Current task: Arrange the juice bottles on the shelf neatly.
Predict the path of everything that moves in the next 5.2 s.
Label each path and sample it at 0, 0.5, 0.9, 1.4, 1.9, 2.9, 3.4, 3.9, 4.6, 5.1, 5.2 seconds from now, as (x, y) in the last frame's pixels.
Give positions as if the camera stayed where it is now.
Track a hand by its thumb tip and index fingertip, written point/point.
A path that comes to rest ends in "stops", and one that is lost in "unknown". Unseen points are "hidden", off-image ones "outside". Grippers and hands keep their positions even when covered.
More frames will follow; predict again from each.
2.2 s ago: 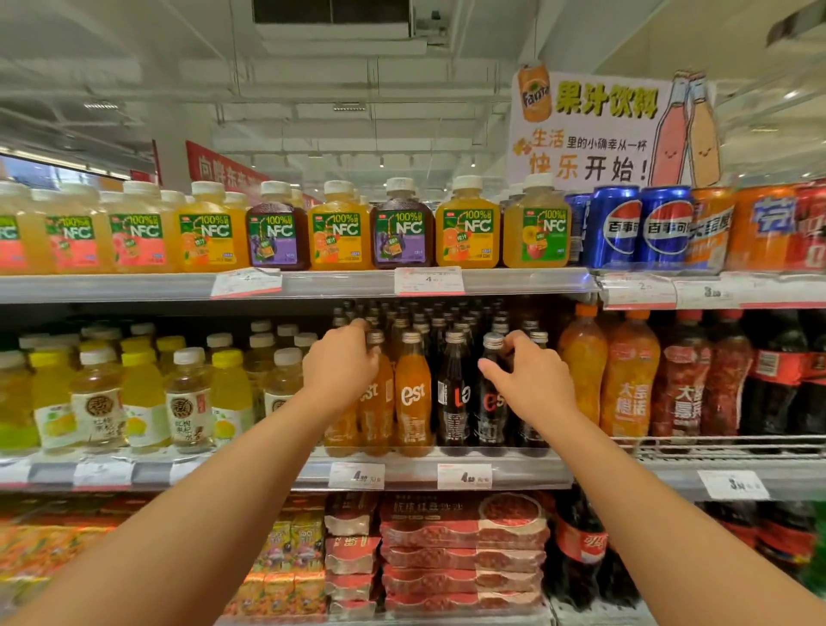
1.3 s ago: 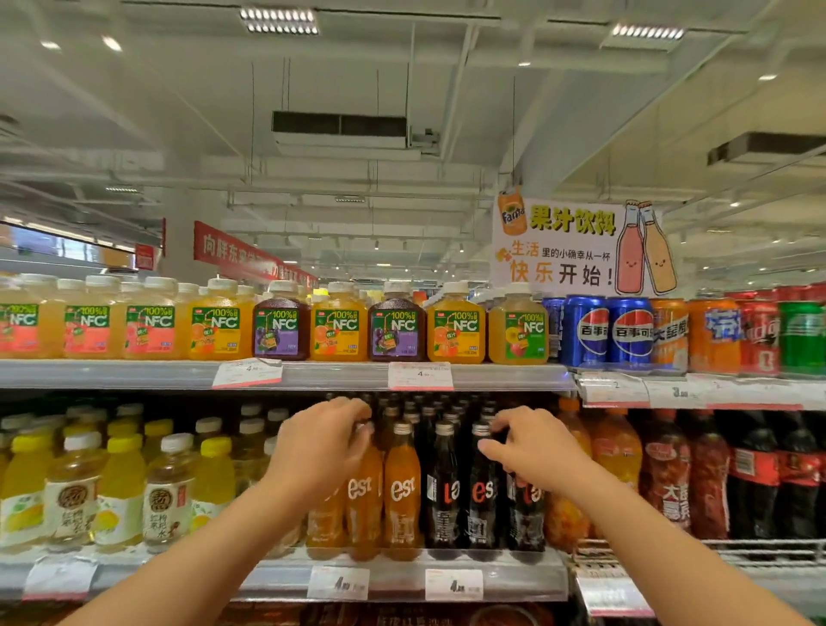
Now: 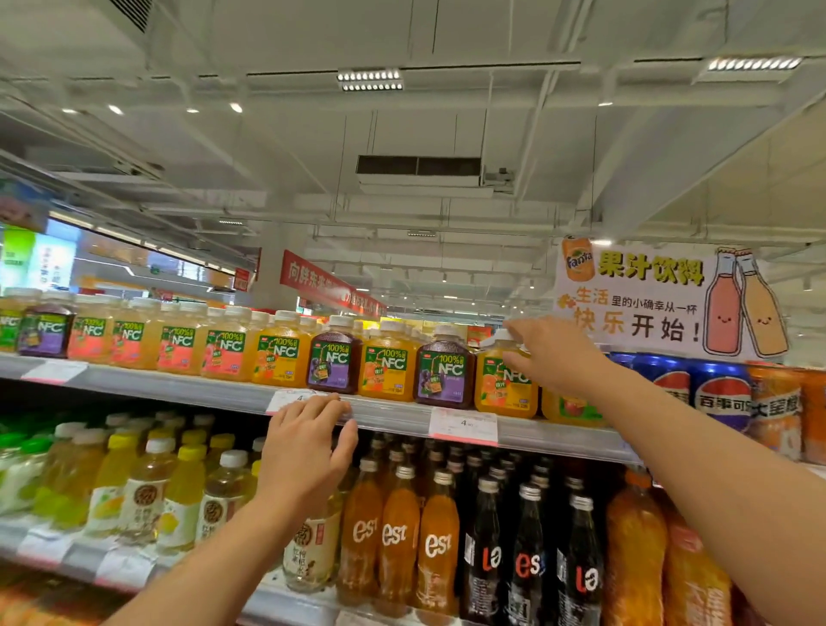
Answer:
orange NFC juice bottle: (507, 378) (502, 376) (535, 343) (523, 324) (339, 341) (338, 355) stops
purple NFC grape juice bottle: (334, 358) (334, 358) (337, 362) (326, 350) (215, 310) (342, 348) (502, 371) stops
green-label NFC juice bottle: (574, 403) (574, 403) (574, 403) (574, 403) (574, 403) (574, 403) (574, 403) (574, 403) (569, 386) (580, 380) (579, 371)
left hand: (351, 420)/(348, 412) (343, 409)/(346, 404) (341, 321)/(349, 304) (334, 305)/(328, 307) (227, 249)/(224, 250) (365, 280)/(350, 283) (420, 335)/(431, 314) (448, 372)/(460, 319) (299, 305)/(302, 296) (303, 316)/(297, 314) (301, 316)/(298, 313)
right hand: (499, 350)/(510, 336) (489, 341)/(493, 322) (520, 293)/(523, 280) (491, 266)/(494, 254) (309, 289)/(318, 279) (323, 332)/(329, 298) (488, 372)/(507, 341) (494, 374)/(514, 330) (557, 350)/(568, 333) (575, 336)/(583, 321) (571, 326)/(582, 309)

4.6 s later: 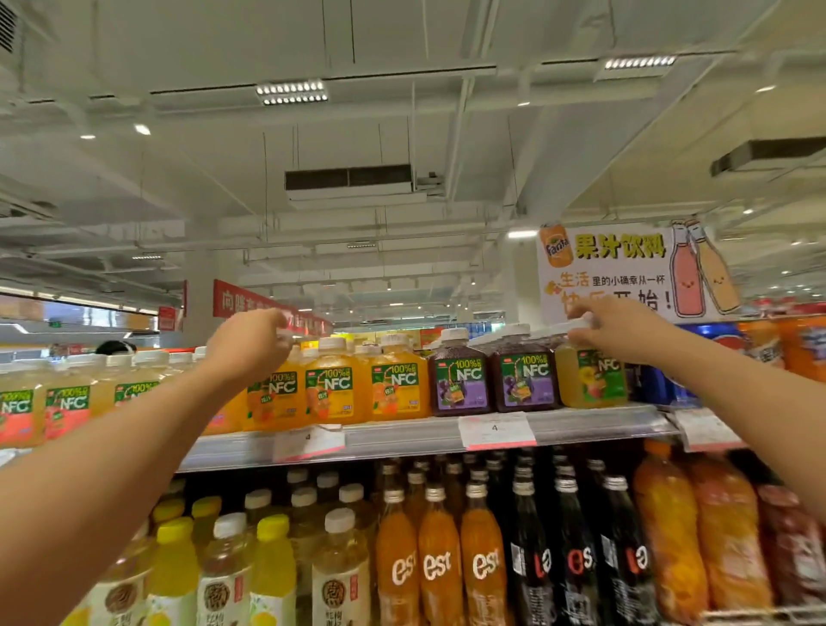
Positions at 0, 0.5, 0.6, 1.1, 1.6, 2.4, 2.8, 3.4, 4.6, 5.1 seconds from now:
green-label NFC juice bottle: (592, 369) (613, 361) (615, 352) (492, 368) (203, 448) outside outside outside outside outside
left hand: (286, 333)/(285, 323) (292, 344)/(282, 343) (289, 345)/(283, 342) (284, 348)/(287, 342) (287, 447)/(279, 374) outside outside outside outside outside
right hand: (568, 336)/(572, 317) (591, 319)/(594, 303) (588, 309)/(594, 291) (474, 316)/(493, 300) (258, 373)/(292, 364) outside outside outside outside outside

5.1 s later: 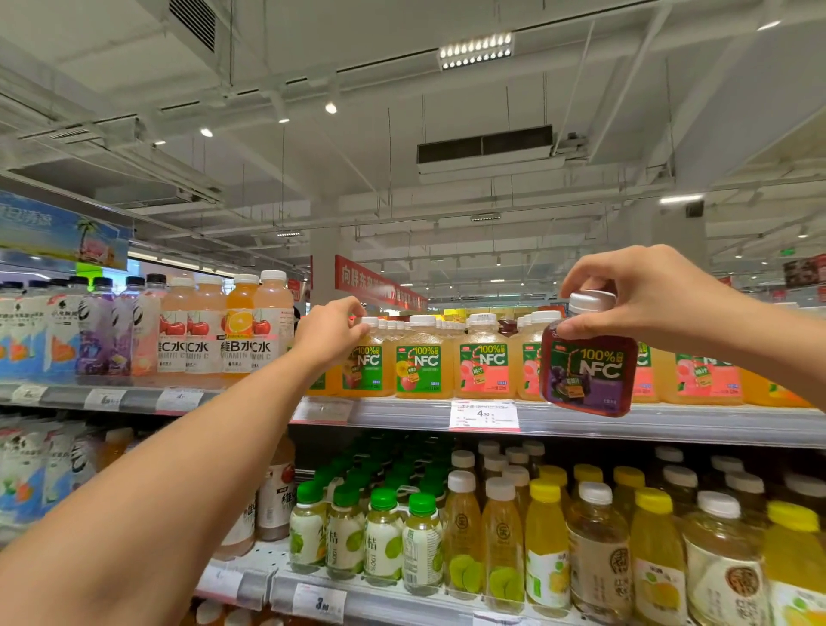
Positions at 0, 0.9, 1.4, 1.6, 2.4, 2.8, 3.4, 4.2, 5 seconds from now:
purple NFC grape juice bottle: (589, 360) (671, 369) outside outside outside outside outside outside outside
left hand: (369, 323)/(361, 317) (424, 319)/(410, 298) outside outside outside outside outside outside (794, 309)/(756, 330)
right hand: (559, 331)/(561, 298) (636, 335)/(640, 300) outside outside outside outside outside outside outside

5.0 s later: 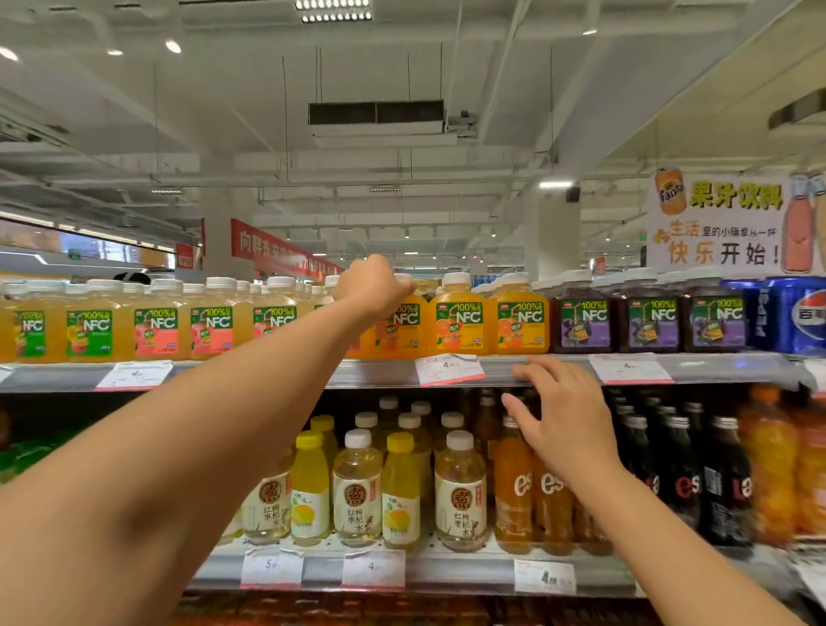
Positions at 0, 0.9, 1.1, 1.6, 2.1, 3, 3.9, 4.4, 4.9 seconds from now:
yellow-capped lemon drink bottle: (401, 492) (401, 492) (401, 492) (393, 494) (396, 495) (279, 474) (254, 492) (262, 479) (262, 479)
pale tea bottle with white cap: (267, 497) (267, 497) (267, 497) (267, 497) (270, 490) (181, 521) (157, 553) (316, 529) (408, 478)
left hand: (410, 279)/(386, 296) (249, 410)/(241, 379) (239, 413)/(235, 378) (233, 420)/(238, 379) (263, 439)/(264, 407) (169, 474)/(173, 444) (151, 496)/(155, 467) (304, 467)/(306, 446) (367, 448)/(369, 415)
right hand: (507, 397)/(521, 374) (502, 417)/(524, 372) (470, 433)/(477, 395) (376, 456)/(398, 430) (377, 462)/(396, 441) (252, 432)/(270, 414) (213, 489)/(226, 448) (266, 552)/(310, 488) (375, 487)/(406, 440)

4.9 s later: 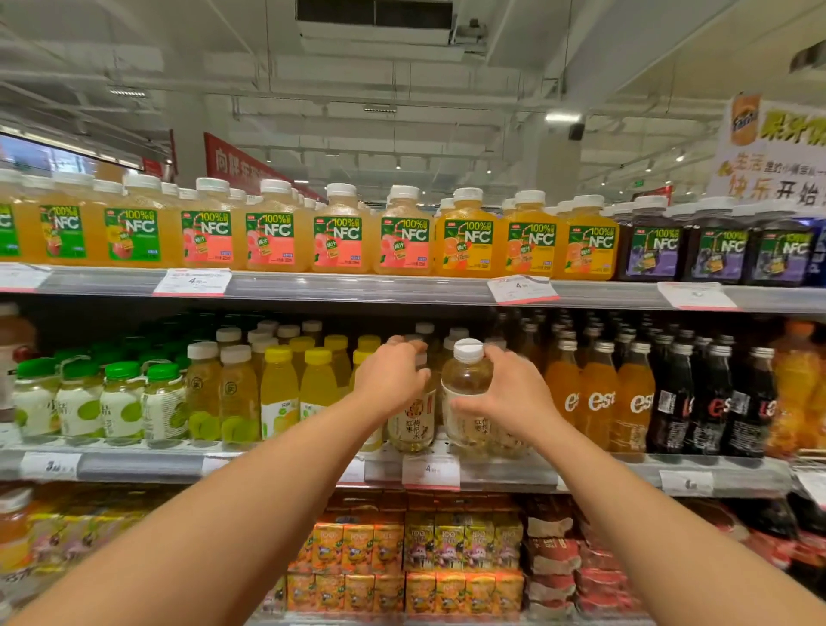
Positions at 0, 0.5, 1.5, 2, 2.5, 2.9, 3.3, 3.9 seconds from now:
yellow juice carton multipack: (463, 541) (463, 541) (460, 544) (430, 582) outside outside outside outside
orange juice carton multipack: (221, 543) (221, 543) (221, 543) (221, 543) (221, 543) (186, 540) (183, 566) outside
left hand: (427, 365)/(424, 335) (421, 373)/(423, 340) (344, 507)/(338, 472) (352, 527)/(348, 494) outside/(263, 607) outside outside outside
right hand: (446, 399)/(469, 359) (435, 400)/(479, 360) (468, 574)/(466, 537) (455, 599)/(451, 556) outside/(276, 623) (200, 558)/(224, 506) (222, 562)/(216, 534) outside/(421, 602)

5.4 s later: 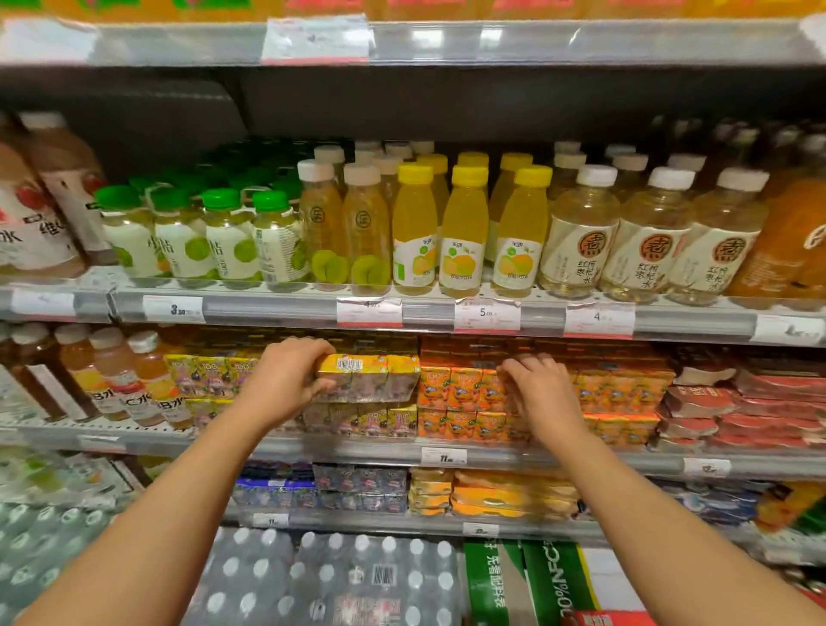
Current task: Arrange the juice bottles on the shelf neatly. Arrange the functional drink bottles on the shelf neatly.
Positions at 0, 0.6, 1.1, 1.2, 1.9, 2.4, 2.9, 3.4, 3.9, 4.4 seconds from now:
yellow juice carton multipack: (361, 377) (365, 375) (370, 376) (371, 376) (294, 379) stops
pink vitamin water bottle: (125, 377) (125, 377) (125, 377) (125, 377) (125, 377) (125, 377) (125, 377) (125, 377) (118, 386) (66, 411)
left hand: (338, 382)/(334, 352) (338, 387)/(333, 353) (340, 392)/(340, 364) (339, 395)/(340, 365) (199, 367)/(194, 334) outside outside outside outside outside
right hand: (514, 396)/(506, 375) (512, 387)/(507, 375) (504, 394)/(506, 380) (500, 396)/(503, 383) (333, 382)/(329, 311) (275, 377)/(299, 298) (267, 370)/(302, 299) (100, 397)/(118, 378) (97, 371)/(96, 349) (49, 382)/(38, 341)

